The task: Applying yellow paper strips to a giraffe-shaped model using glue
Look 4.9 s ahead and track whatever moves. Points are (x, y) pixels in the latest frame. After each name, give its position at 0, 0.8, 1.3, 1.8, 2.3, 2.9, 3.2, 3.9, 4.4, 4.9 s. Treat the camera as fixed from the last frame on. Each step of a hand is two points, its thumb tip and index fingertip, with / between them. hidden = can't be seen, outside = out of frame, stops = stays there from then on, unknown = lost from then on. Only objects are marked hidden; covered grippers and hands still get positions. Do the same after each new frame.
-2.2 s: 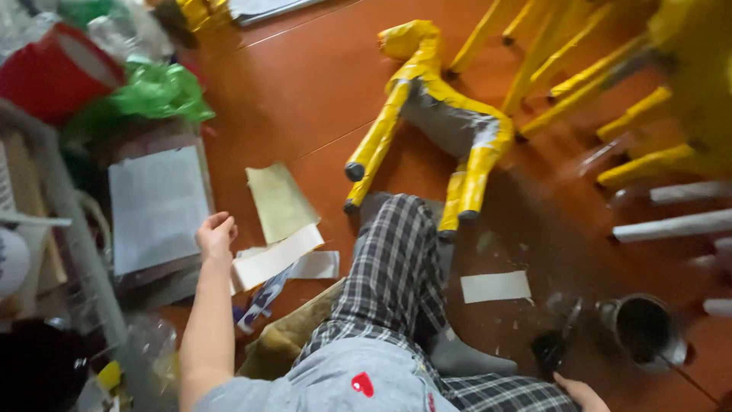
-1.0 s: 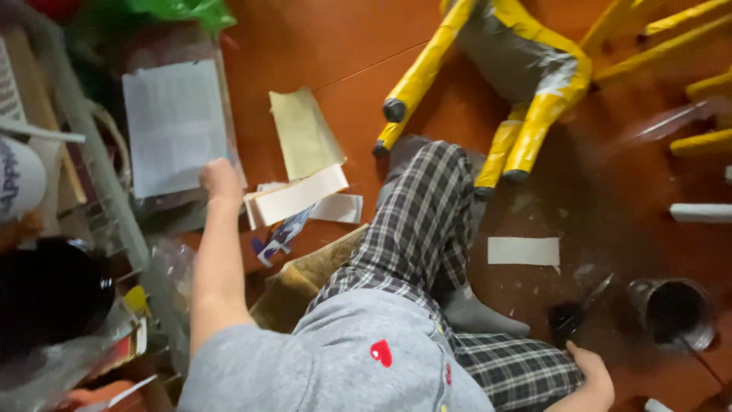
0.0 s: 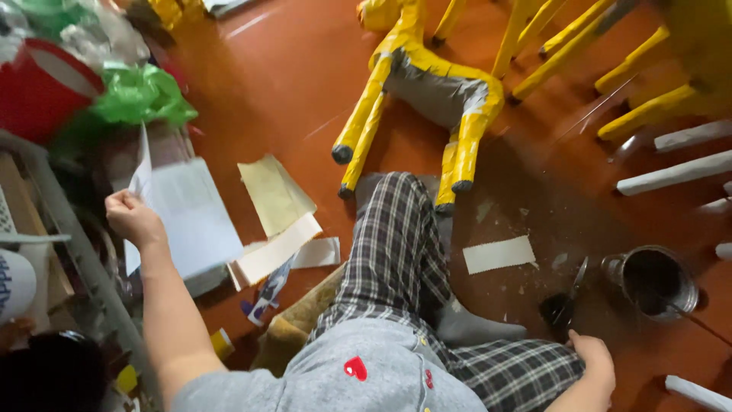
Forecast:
white printed paper sheet: (177, 212) (416, 270) (662, 261) (668, 285) (598, 234) (473, 265) (472, 278) (480, 263) (474, 246) (506, 283)
blue paper sheet: hidden (333, 266) (373, 307) (152, 125) (208, 217) stops
left hand: (125, 196)/(127, 192) (460, 234)/(470, 230) (434, 292)/(405, 301) (69, 170)/(100, 191) (119, 247)/(91, 246) (481, 252)/(496, 219) (498, 249)/(494, 243) (515, 245)/(514, 249) (461, 208)/(473, 206) (499, 256)/(523, 260)
right hand: (571, 326)/(565, 346) (436, 275)/(439, 257) (588, 273)/(593, 273) (652, 305)/(648, 280) (594, 254)/(591, 255) (478, 278)/(482, 278) (562, 296)/(612, 284) (531, 246)/(532, 248) (622, 310)/(617, 307) (543, 304)/(567, 285)

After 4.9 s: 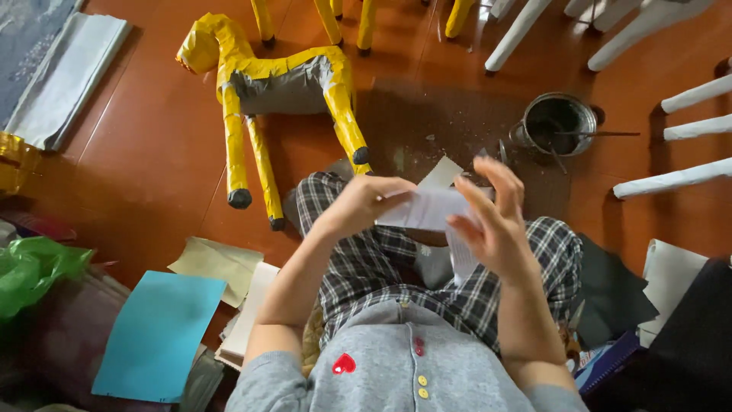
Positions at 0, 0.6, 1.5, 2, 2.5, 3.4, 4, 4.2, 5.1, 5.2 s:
white printed paper sheet: (429, 214) (416, 239) (395, 209) (385, 180) (423, 167) (401, 197) (398, 215) (394, 208) (382, 205) (380, 202)
left hand: (401, 198)/(419, 190) (425, 214)/(427, 182) (385, 202)/(387, 189) (384, 164)/(383, 165) (401, 189)/(379, 144) (402, 207)/(396, 186) (389, 208)/(393, 185) (384, 207)/(380, 180) (375, 211)/(375, 195) (376, 213)/(375, 196)
right hand: (452, 215)/(457, 188) (450, 180)/(445, 201) (418, 146)/(431, 156) (444, 146)/(422, 105) (413, 177)/(419, 160) (409, 186)/(428, 150) (414, 204)/(397, 201) (420, 187)/(407, 167) (407, 203)/(389, 188) (398, 204)/(389, 187)

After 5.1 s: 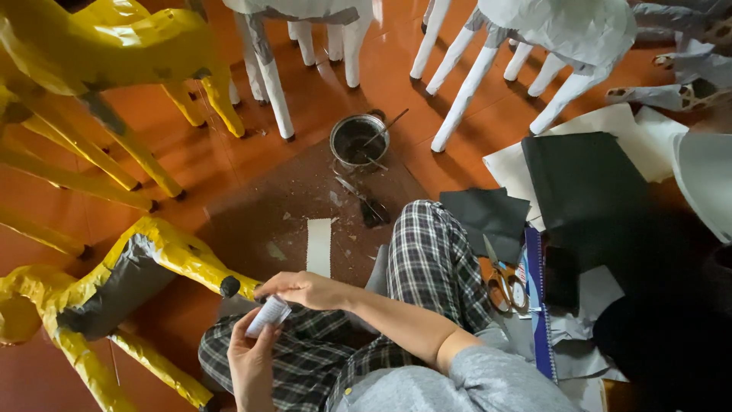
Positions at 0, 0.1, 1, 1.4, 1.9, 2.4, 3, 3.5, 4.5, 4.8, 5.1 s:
yellow paper giraffe model: (114, 284) (114, 284) (114, 284) (85, 280) (190, 286) (195, 280) (198, 281) (204, 280) (282, 242) (276, 244) (275, 244)
white printed paper sheet: (269, 316) (265, 315) (249, 322) (244, 322) (247, 318) (277, 271) hidden hidden hidden hidden hidden
left hand: (271, 324)/(262, 310) (273, 324)/(262, 310) (255, 328)/(240, 326) (254, 324)/(236, 324) (252, 330)/(239, 323) (275, 279)/(268, 268) (277, 260)/(281, 260) (173, 328)/(120, 344) (112, 318)/(107, 314) (108, 315)/(108, 310) (112, 315)/(114, 325)
right hand: (282, 299)/(259, 301) (275, 308)/(260, 299) (249, 280)/(210, 261) (171, 266)/(156, 237) (307, 241)/(306, 218) (310, 240)/(304, 220) (319, 239)/(314, 218) (311, 242)/(308, 220) (382, 171)/(372, 158) (379, 167)/(371, 157) (375, 165)/(368, 161)

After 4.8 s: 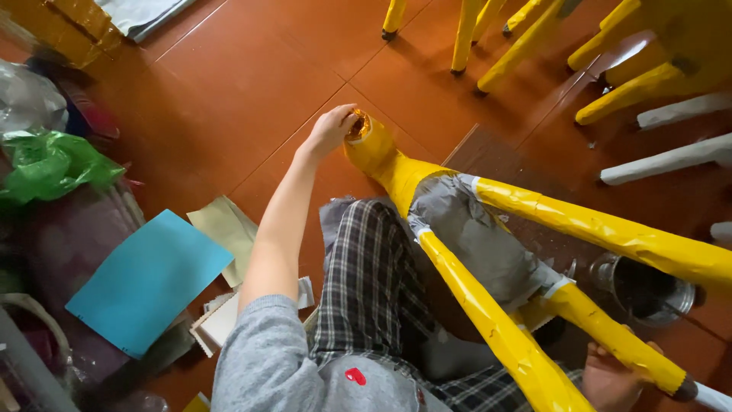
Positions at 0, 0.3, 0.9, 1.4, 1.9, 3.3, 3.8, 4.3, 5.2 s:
yellow paper giraffe model: (475, 238) (475, 239) (473, 241) (469, 240) (470, 242) (463, 242) (462, 229) (448, 182) (374, 88)
left hand: (356, 114)/(358, 108) (356, 116)/(347, 122) (361, 118)/(361, 116) (342, 121)/(346, 118) (341, 123)/(344, 121) (366, 141)/(366, 139) (357, 196)/(366, 181) (372, 208)/(385, 175) (457, 284)/(452, 260)
right hand: (649, 368)/(652, 344) (650, 361)/(647, 344) (649, 372)/(648, 342) (646, 371)/(647, 339) (649, 361)/(641, 341) (637, 369)/(641, 340) (629, 361)/(643, 330) (576, 313)/(606, 289) (609, 303)/(612, 298)

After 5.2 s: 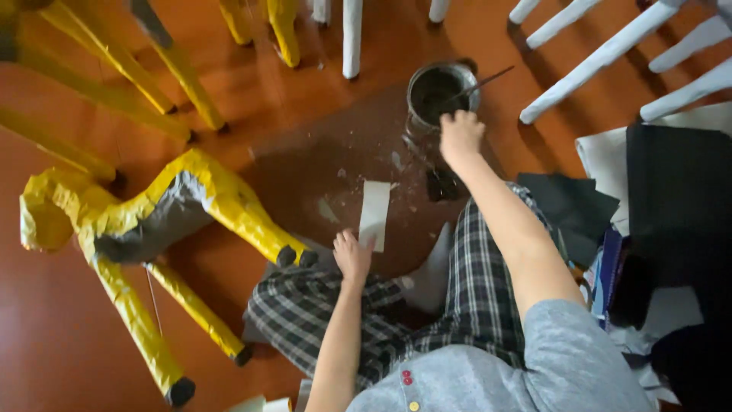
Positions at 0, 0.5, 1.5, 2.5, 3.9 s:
thin glue spreader stick: (439, 126) (427, 128) (352, 215) (405, 262) (383, 217)
left hand: (373, 240)/(352, 233) (375, 243)/(360, 235) (355, 231)/(364, 239) (360, 234)/(360, 236) (372, 243)/(373, 243)
right hand: (442, 130)/(440, 125) (443, 155)/(441, 143) (381, 234)/(369, 224) (423, 281)/(416, 267) (413, 243)/(399, 231)

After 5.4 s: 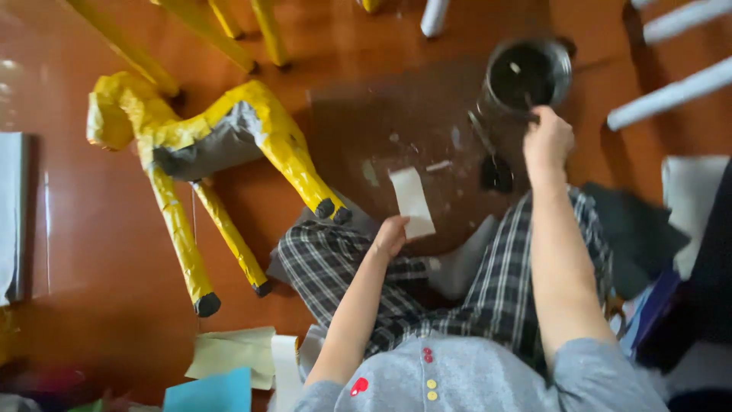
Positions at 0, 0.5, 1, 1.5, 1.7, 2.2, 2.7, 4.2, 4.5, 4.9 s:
yellow paper giraffe model: (208, 140) (208, 140) (221, 143) (48, 122) outside (255, 136) (268, 118) (295, 144) (297, 142) (303, 141)
yellow paper strip with white back: (412, 203) (416, 220) (441, 223) (448, 213) (448, 215) (490, 292) (452, 303) (255, 143) (265, 148) (261, 139)
left hand: (410, 214)/(414, 210) (412, 221)/(424, 219) (327, 171)/(273, 166) (141, 192)/(117, 182) (134, 269)/(71, 225) (394, 264)/(355, 237) (389, 240)/(369, 219) (295, 184)/(277, 164) (287, 203)/(228, 202) (268, 208)/(265, 180)
right hand: (528, 126)/(529, 108) (434, 240)/(434, 237) (464, 198)/(461, 196) (468, 197)/(468, 195) (468, 196)/(468, 192) (526, 280)/(518, 279) (463, 263)/(464, 256) (290, 131)/(291, 100) (354, 146)/(344, 116) (371, 174)/(367, 147)

